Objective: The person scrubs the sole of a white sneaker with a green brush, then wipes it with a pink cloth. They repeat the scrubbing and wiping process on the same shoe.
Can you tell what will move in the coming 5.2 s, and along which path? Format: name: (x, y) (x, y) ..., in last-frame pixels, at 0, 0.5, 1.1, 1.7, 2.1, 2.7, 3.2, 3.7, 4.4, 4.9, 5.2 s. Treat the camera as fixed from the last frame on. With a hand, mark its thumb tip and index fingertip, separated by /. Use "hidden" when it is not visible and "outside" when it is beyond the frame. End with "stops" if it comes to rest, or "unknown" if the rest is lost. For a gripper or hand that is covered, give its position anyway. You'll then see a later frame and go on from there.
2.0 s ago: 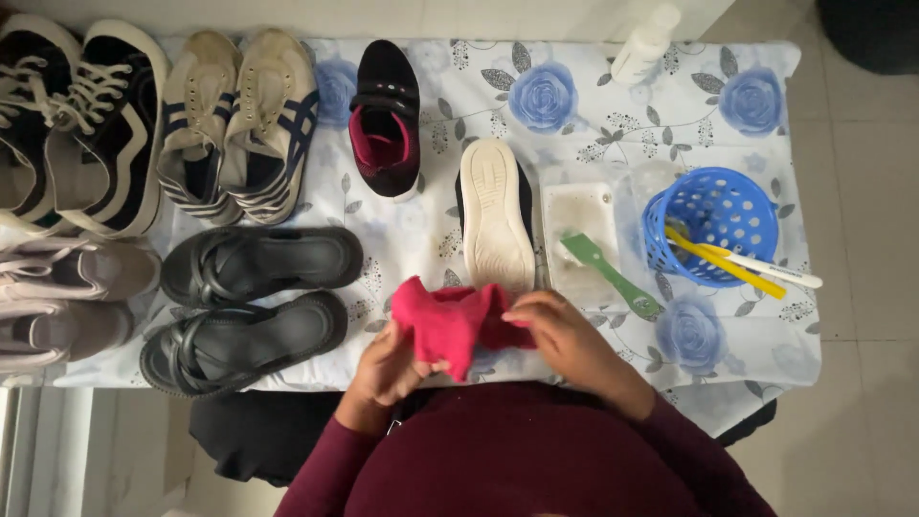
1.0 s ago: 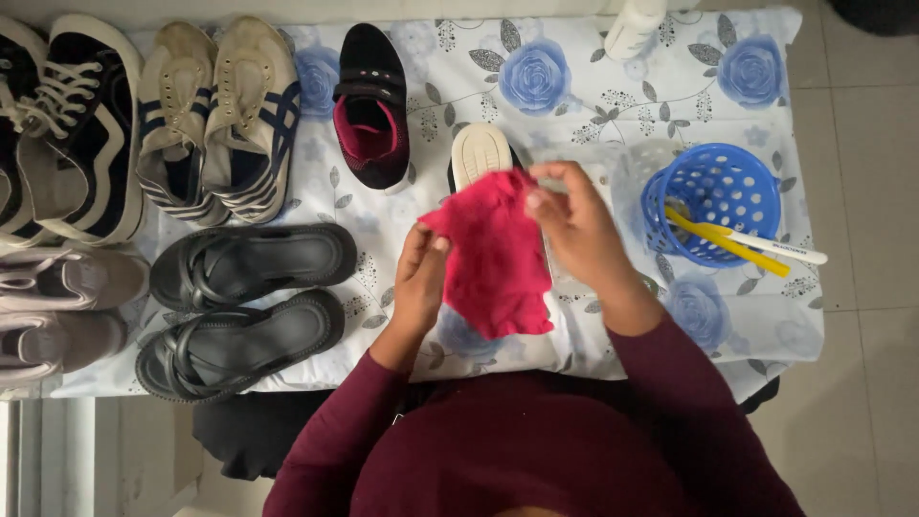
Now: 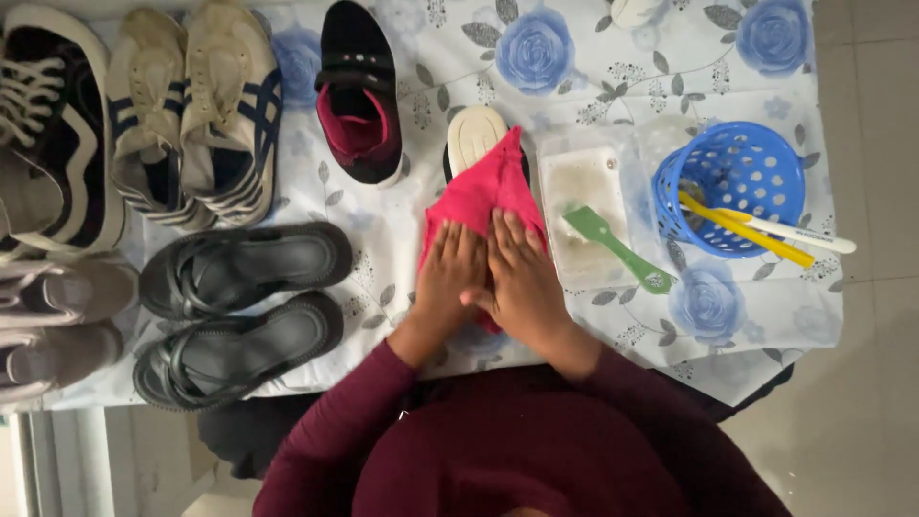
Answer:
pink cloth: (485, 218) (482, 214) (480, 217) (489, 226) (471, 218) (479, 214) (481, 212) (464, 223) (486, 216) stops
left hand: (482, 268)/(480, 234) (474, 261)/(477, 211) (486, 281)/(476, 237) (492, 259)/(482, 205) (484, 262)/(471, 208) (480, 270)/(474, 219) (487, 254)/(481, 209) (487, 295)/(486, 255) (501, 258)/(482, 184) (506, 279)/(479, 196) (505, 290)/(480, 202)
right hand: (456, 305)/(491, 231) (465, 270)/(485, 208) (456, 294)/(483, 229) (467, 323)/(495, 256) (440, 288)/(480, 199) (450, 311)/(480, 237) (462, 319)/(489, 248) (455, 240)/(478, 186) (464, 308)/(493, 213) (471, 303)/(502, 202) (467, 317)/(502, 223)

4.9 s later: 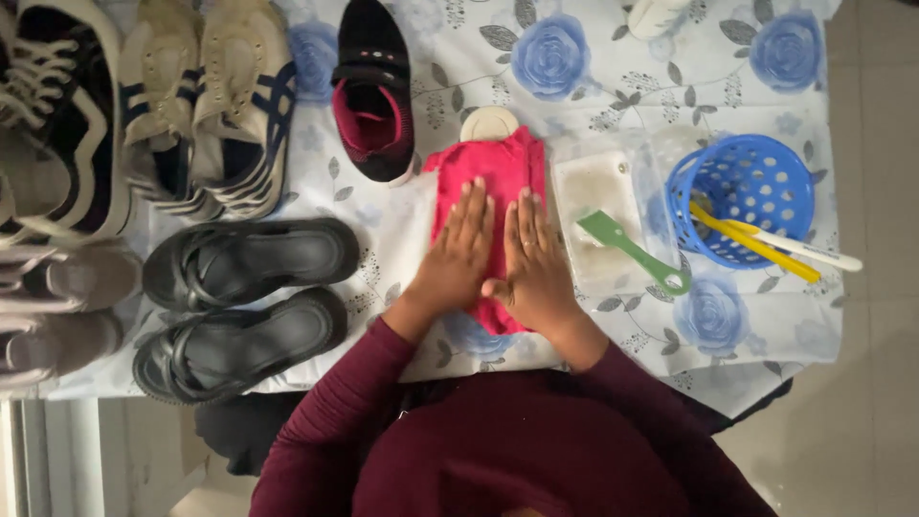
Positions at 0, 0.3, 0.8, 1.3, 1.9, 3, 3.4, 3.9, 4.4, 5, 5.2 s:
pink cloth: (495, 223) (497, 223) (495, 219) (487, 215) (492, 237) (491, 241) (488, 263) (493, 263) (498, 225) stops
left hand: (511, 282)/(489, 199) (510, 293)/(489, 204) (487, 259)/(491, 214) (480, 267)/(486, 221) (473, 278)/(470, 251) (450, 254)/(441, 241) (421, 246)/(429, 251) (420, 238)/(423, 218) (389, 205)/(347, 160) (353, 194)/(363, 187) (337, 186)/(349, 197)
right hand: (477, 305)/(512, 205) (473, 319)/(511, 226) (470, 316)/(493, 249) (463, 279)/(487, 208) (495, 297)/(501, 252) (512, 308)/(535, 289) (536, 288)/(527, 293) (563, 268)/(567, 246) (597, 220)/(644, 151) (631, 214)/(635, 190) (655, 209)/(655, 202)

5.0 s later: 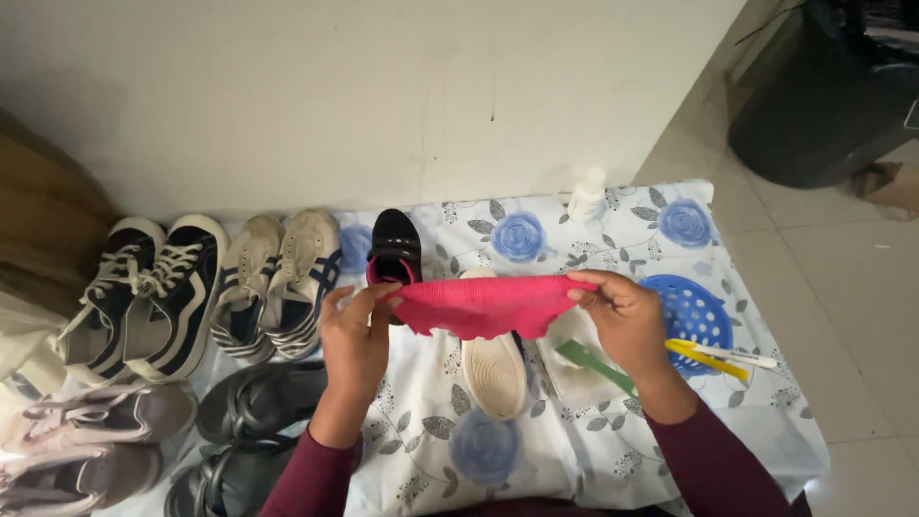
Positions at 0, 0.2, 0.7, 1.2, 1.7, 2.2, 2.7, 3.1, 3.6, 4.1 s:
pink cloth: (488, 306) (484, 301) (489, 288) (482, 313) (486, 338) (484, 347) (476, 345) (501, 322) (481, 319) (464, 332)
left hand: (394, 296)/(400, 289) (386, 286)/(393, 289) (321, 286)/(331, 294) (382, 291)/(388, 292) (488, 315)/(487, 304) (481, 323)/(481, 317) (455, 323)/(460, 324) (463, 342)/(470, 330) (437, 302)/(433, 299) (424, 288)/(420, 292)
right hand: (568, 292)/(565, 276) (578, 284)/(576, 279) (648, 271)/(646, 271) (570, 295)/(567, 292) (492, 313)/(493, 299) (502, 329)/(498, 312) (500, 347)/(498, 334) (512, 320)/(516, 307) (531, 322)/(537, 322) (488, 322)/(479, 294)

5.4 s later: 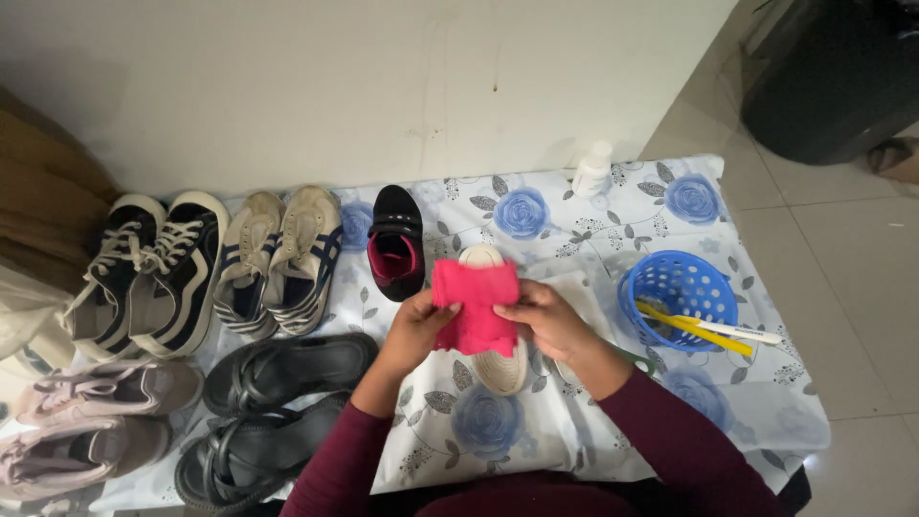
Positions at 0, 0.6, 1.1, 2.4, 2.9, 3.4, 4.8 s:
pink cloth: (475, 306) (487, 318) (494, 324) (556, 315) (578, 320) (581, 318) (589, 295)
left hand: (454, 308)/(464, 300) (435, 316)/(472, 320) (484, 338)/(483, 301) (561, 345)/(553, 310) (575, 332)/(576, 308) (568, 327)/(578, 304) (587, 303)/(577, 290)
right hand: (496, 311)/(494, 291) (531, 301)/(514, 316) (504, 326)/(497, 300) (565, 296)/(554, 293) (589, 302)/(584, 299) (591, 304)/(592, 304) (595, 303)/(592, 291)

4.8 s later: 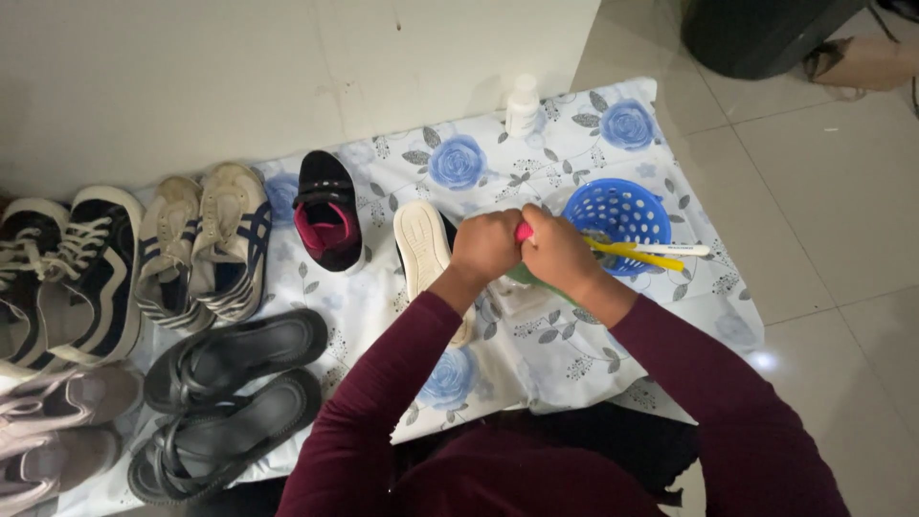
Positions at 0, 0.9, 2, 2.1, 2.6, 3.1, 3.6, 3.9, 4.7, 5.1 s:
pink cloth: (524, 231) (526, 243) (502, 352) (498, 356) (491, 356) (516, 348) (513, 361) stops
green brush: (526, 276) (526, 276) (526, 276) (526, 276) (526, 276) (526, 276) (518, 261) (503, 257) (504, 251) (512, 267)
left hand: (524, 240)/(514, 229) (506, 245)/(512, 231) (479, 351)/(463, 363) (481, 351)/(460, 367) (465, 344)/(457, 339) (495, 340)/(492, 319) (527, 306)/(488, 269) (529, 312)/(486, 264) (516, 312)/(483, 261) (466, 312)/(453, 280)
right hand: (529, 238)/(526, 226) (538, 247)/(534, 221) (517, 332)/(507, 324) (512, 337)/(508, 331) (506, 349)/(498, 344) (517, 323)/(507, 313) (542, 283)/(525, 262) (534, 281)/(511, 259) (519, 273)/(516, 254) (541, 277)/(534, 263)

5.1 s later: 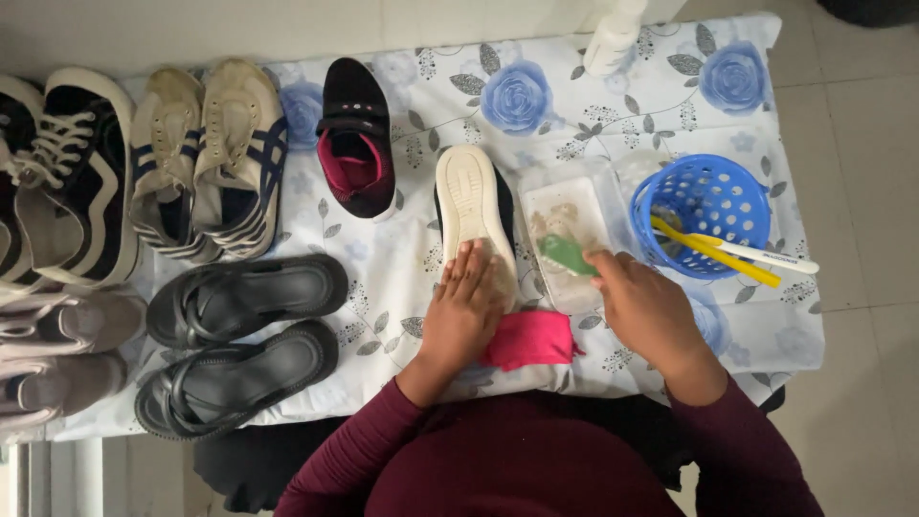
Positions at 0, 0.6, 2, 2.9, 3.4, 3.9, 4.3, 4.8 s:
green brush: (574, 260) (507, 219) (483, 196) (496, 197) (484, 201) (480, 155) (473, 181) (481, 178)
right hand: (605, 277)/(598, 258) (532, 228)/(530, 223) (517, 180)/(498, 203) (534, 190)/(513, 196) (520, 195)/(496, 201) (511, 158)/(495, 162) (509, 192)/(483, 185) (516, 192)/(492, 186)

